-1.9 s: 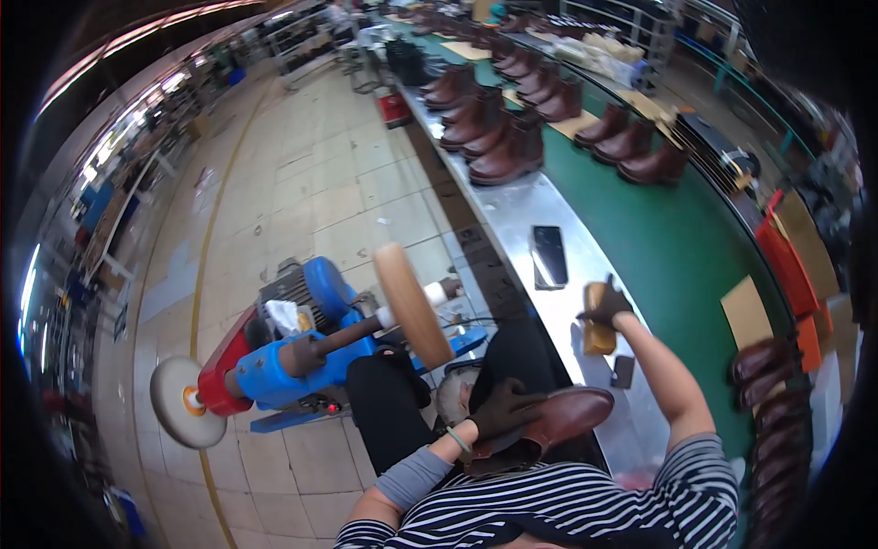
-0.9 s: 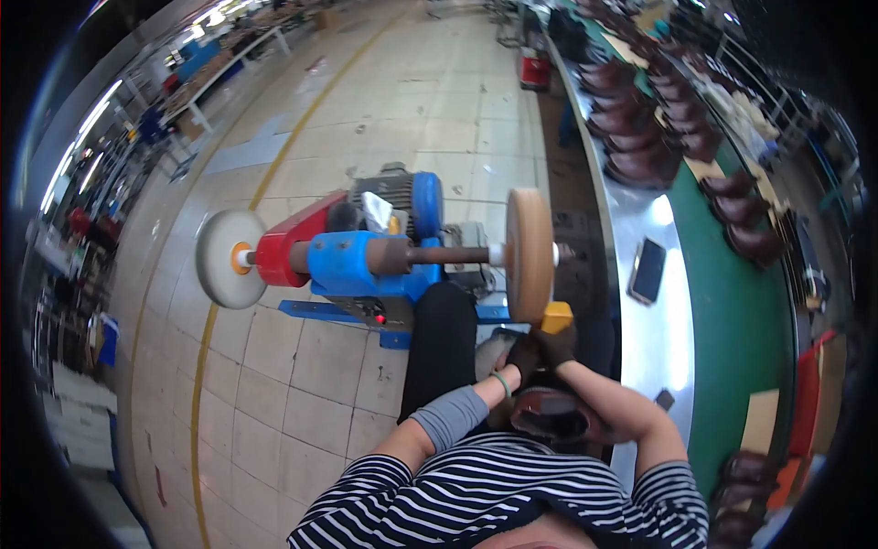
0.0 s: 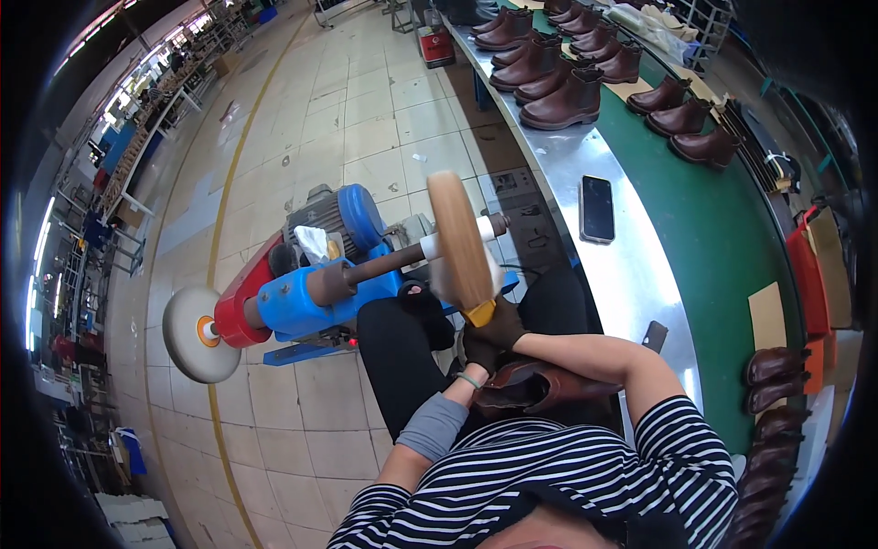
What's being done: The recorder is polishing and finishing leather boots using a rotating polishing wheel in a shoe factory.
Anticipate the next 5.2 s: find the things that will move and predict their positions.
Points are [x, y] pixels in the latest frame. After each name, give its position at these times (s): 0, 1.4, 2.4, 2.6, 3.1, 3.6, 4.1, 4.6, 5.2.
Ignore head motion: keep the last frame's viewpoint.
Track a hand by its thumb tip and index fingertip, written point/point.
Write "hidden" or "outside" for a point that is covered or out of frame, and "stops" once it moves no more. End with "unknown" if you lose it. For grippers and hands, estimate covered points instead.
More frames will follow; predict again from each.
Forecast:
yellow polishing wax bar: [480, 312] [655, 277] stops
brown leather ankle boot: [546, 388] [576, 384] [497, 339] [479, 355] [482, 357] [492, 361] [490, 359] [526, 349] [544, 335]
left hand: [499, 324]/[488, 311] [594, 402]/[603, 350] [462, 284]/[478, 279] [447, 294]/[464, 287] [455, 305]/[474, 300] [472, 306]/[491, 303] [468, 312]/[486, 310] [483, 306]/[497, 311] [459, 295]/[490, 285]
right hand: [470, 324]/[485, 293] [652, 265]/[676, 267] [504, 263]/[500, 253] [485, 259]/[464, 275] [489, 258]/[466, 276] [492, 263]/[469, 274] [488, 261]/[465, 275] [549, 387]/[546, 345] [571, 365]/[557, 341]

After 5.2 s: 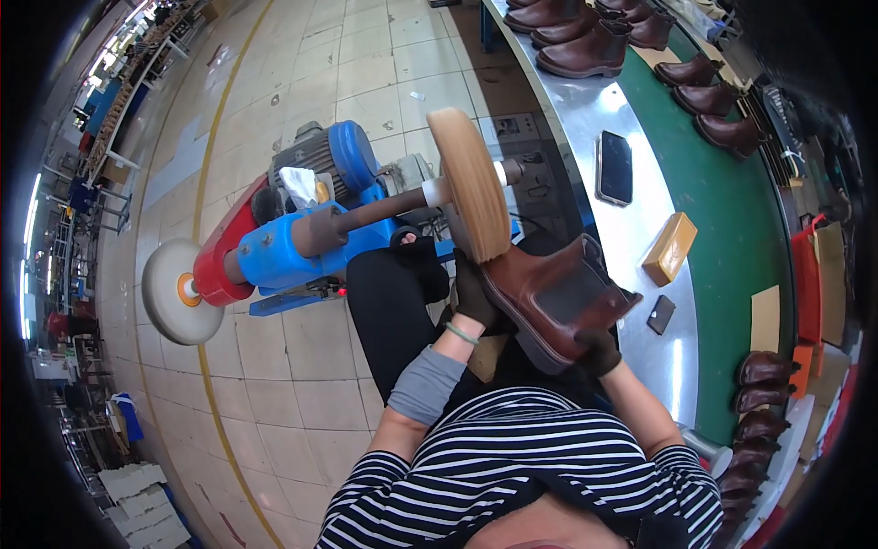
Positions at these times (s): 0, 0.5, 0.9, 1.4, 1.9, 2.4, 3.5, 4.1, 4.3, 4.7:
brown leather ankle boot: [551, 299] [466, 305] [517, 322] [501, 347] [486, 282] [471, 312] [515, 304] [570, 311] [538, 303] [541, 275]
left hand: [461, 248]/[496, 238] [468, 271]/[487, 265] [470, 264]/[481, 255] [500, 313]/[515, 301] [460, 259]/[477, 253] [439, 285]/[460, 276] [494, 292]/[508, 287] [511, 295]/[525, 285] [486, 262]/[507, 254] [480, 249]/[499, 246]
right hand: [580, 336]/[565, 307] [504, 336]/[472, 270] [554, 376]/[530, 305] [530, 309]/[535, 284] [498, 232]/[487, 236] [503, 254]/[490, 251] [519, 207]/[495, 217] [578, 289]/[590, 233] [521, 312]/[530, 250] [479, 299]/[467, 275]

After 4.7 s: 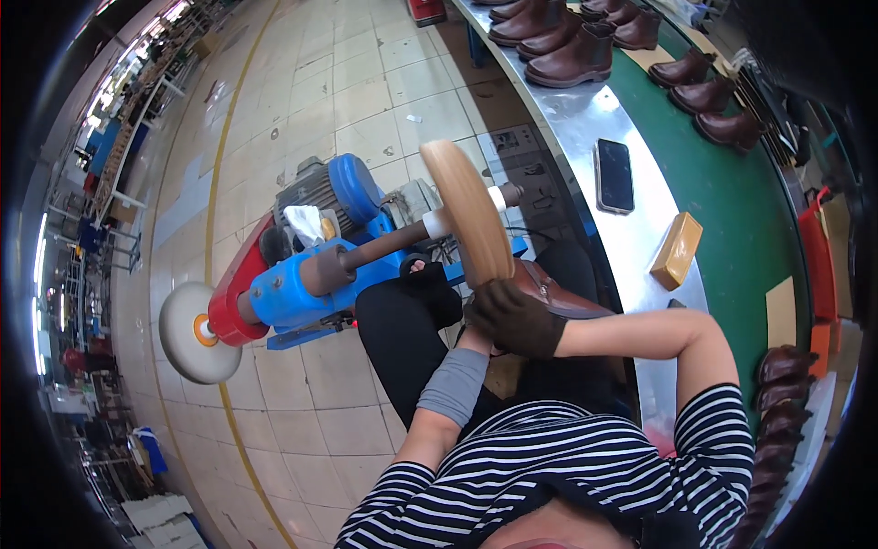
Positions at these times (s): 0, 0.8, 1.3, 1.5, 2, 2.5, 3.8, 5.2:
brown leather ankle boot: [549, 295] [547, 307] [502, 295] [522, 301] [502, 311] [633, 222] [781, 341] [781, 341]
brown leather ankle boot: [728, 129] [728, 129] [728, 129] [728, 129] [728, 129] [728, 129] [728, 129] [514, 321]
left hand: [487, 271]/[507, 266] [502, 270]/[520, 266] [449, 262]/[465, 249] [468, 268]/[484, 257] [485, 291]/[476, 293] [518, 293]/[560, 227] [626, 272]/[634, 250] [505, 280]/[512, 273]
right hand: [489, 324]/[475, 302] [585, 346]/[581, 308] [549, 311]/[536, 271] [570, 326]/[571, 286] [568, 311]/[546, 276] [663, 334]/[687, 262] [719, 151]/[699, 152] [526, 249]/[529, 249]

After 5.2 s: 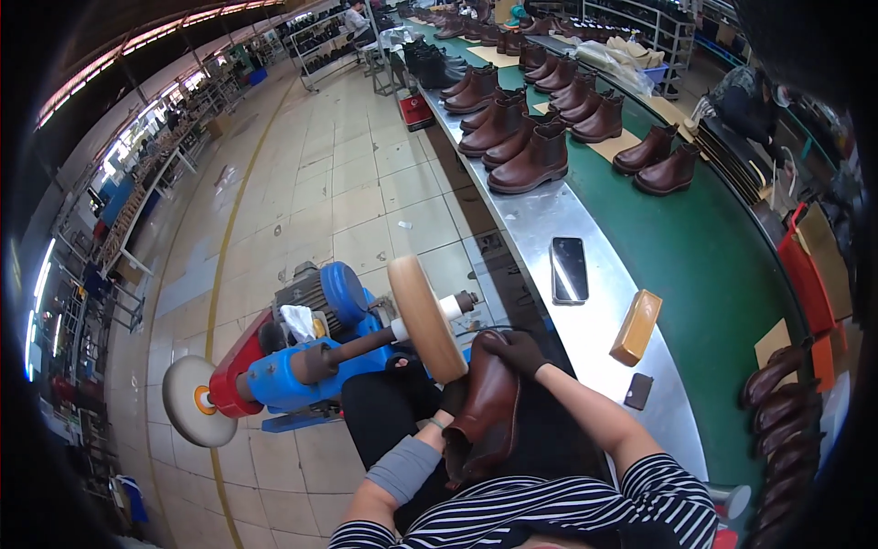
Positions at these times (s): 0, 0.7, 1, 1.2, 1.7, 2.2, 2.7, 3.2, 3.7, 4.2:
brown leather ankle boot: [484, 409] [488, 408] [476, 424] [480, 408] [483, 413] [467, 423] [494, 405] [509, 393] [468, 424] [502, 420]
left hand: [477, 374]/[484, 367] [456, 374]/[473, 370] [442, 375]/[460, 368] [458, 380]/[478, 377] [456, 376]/[473, 369] [441, 381]/[456, 377] [465, 366]/[478, 364] [438, 344]/[460, 337] [418, 367]/[434, 359] [443, 369]/[457, 358]
right hand: [489, 345]/[495, 345] [496, 315]/[461, 333] [462, 330]/[446, 349] [504, 310]/[468, 328] [496, 310]/[464, 327] [455, 335]/[447, 340] [490, 451]/[509, 397] [510, 406]/[494, 394] [497, 455]/[460, 393] [520, 472]/[499, 415]

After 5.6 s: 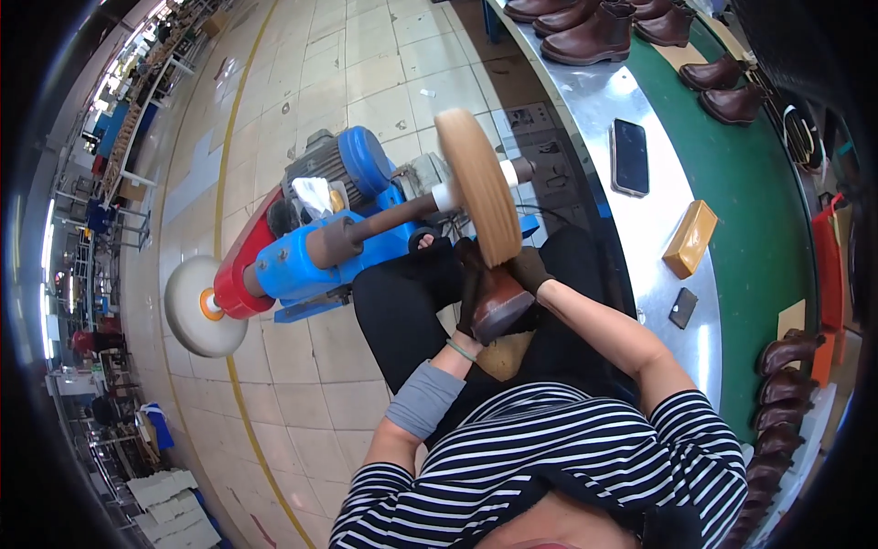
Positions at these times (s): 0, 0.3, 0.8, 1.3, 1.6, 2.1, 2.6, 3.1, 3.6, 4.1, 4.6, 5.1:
brown leather ankle boot: [499, 302] [509, 339] [512, 289] [499, 288] [507, 303] [540, 296] [564, 297] [567, 277] [540, 263] [545, 291] [518, 297] [778, 259]
left hand: [477, 277]/[500, 268] [487, 305]/[500, 296] [471, 256]/[484, 244] [461, 252]/[476, 244] [471, 283]/[483, 273] [512, 263]/[520, 249] [514, 281]/[517, 266] [497, 242]/[516, 236] [491, 247]/[507, 241] [510, 264]/[520, 255] [447, 266]/[470, 246] [612, 279]/[622, 244]
right hand: [498, 260]/[498, 259] [517, 287]/[508, 280] [518, 198]/[497, 212] [509, 191]/[497, 208] [515, 204]/[496, 211] [563, 228]/[562, 210] [557, 292]/[579, 235] [500, 295]/[491, 274] [462, 299]/[449, 289] [588, 317]/[590, 290] [559, 298]/[545, 263] [761, 280]/[749, 250]

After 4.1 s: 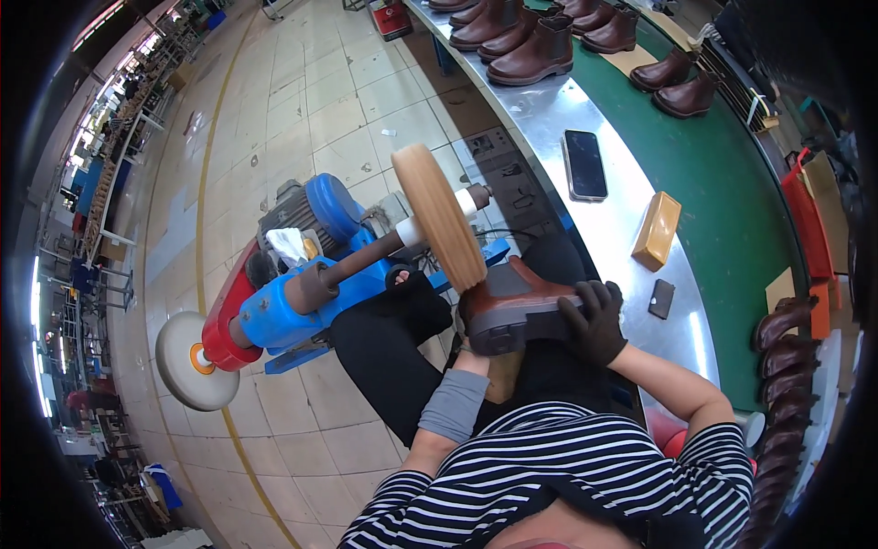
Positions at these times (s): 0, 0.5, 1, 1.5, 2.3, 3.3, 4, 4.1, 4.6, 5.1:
brown leather ankle boot: [519, 307] [491, 317] [748, 229] [773, 295] [781, 305] stops
clear bottle with silver lid: [748, 427] [748, 427] [748, 427] [748, 427] [748, 427] [738, 430] [613, 364] [600, 349] [570, 311] [578, 325]
left hand: [484, 288]/[493, 279] [421, 298]/[441, 276] [576, 283]/[582, 249] [496, 309]/[505, 304] [569, 314]/[571, 305] [572, 316]/[571, 302] [604, 354]/[633, 320] [596, 347]/[612, 320] [584, 282]/[563, 268] [575, 325]/[574, 295]
right hand: [566, 326]/[562, 299] [532, 312]/[511, 280] [736, 254]/[718, 228] [765, 317]/[763, 307] [697, 262]/[725, 268] [737, 392]/[728, 422] [565, 332]/[576, 293] [547, 335]/[555, 298] [537, 317]/[558, 286] [538, 333]/[555, 300]

